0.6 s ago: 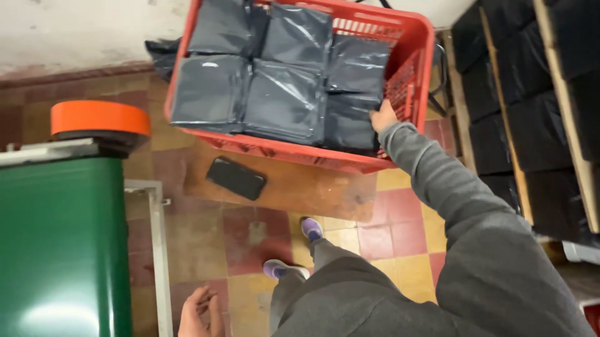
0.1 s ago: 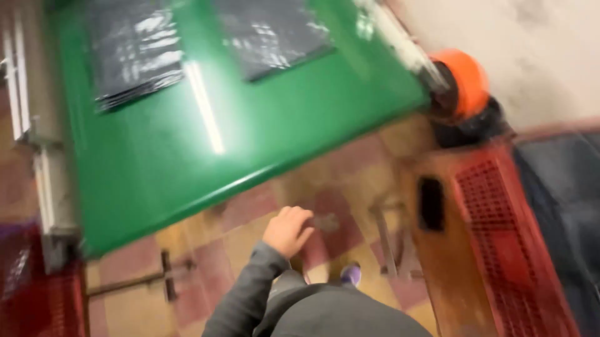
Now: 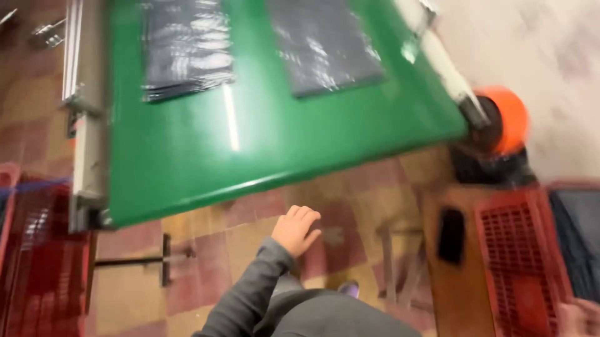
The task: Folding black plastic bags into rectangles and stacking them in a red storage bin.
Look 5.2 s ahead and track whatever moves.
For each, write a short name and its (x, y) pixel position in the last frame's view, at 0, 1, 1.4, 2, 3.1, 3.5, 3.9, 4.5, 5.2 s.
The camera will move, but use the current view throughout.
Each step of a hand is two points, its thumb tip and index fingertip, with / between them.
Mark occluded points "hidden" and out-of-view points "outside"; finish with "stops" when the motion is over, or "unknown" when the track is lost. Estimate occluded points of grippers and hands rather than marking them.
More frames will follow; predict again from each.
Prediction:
glossy black plastic bag stack: (186, 42) (180, 117) (177, 119) (163, 99) (224, 148) (216, 149) (213, 155) (230, 167) (270, 177)
left hand: (317, 230)/(316, 215) (182, 193)/(177, 187) (181, 199)/(174, 192) (162, 180)/(159, 175) (230, 158)/(225, 150) (179, 157)/(211, 154) (237, 164)/(222, 145) (215, 208)/(205, 178) (249, 173)/(240, 179)
right hand: (535, 298)/(536, 286) (268, 137)/(281, 147) (260, 142)/(271, 139) (284, 145)/(278, 155) (271, 137)/(272, 124) (277, 159)/(268, 154) (235, 168)/(236, 146) (257, 182)/(263, 156) (289, 188)/(283, 192)

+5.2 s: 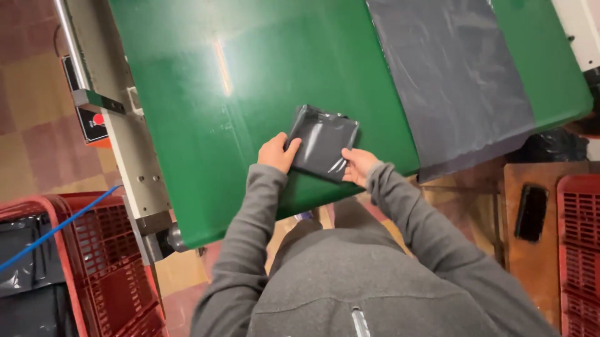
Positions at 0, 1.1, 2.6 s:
glossy black plastic bag stack: (322, 142) (245, 172) (245, 172)
matte black plastic bag stack: (450, 70) (378, 67) (369, 98)
left hand: (297, 141)/(285, 147) (387, 178)/(394, 160) (284, 75)/(323, 70)
right hand: (343, 151)/(333, 154) (444, 96)/(427, 82) (419, 48)/(418, 42)

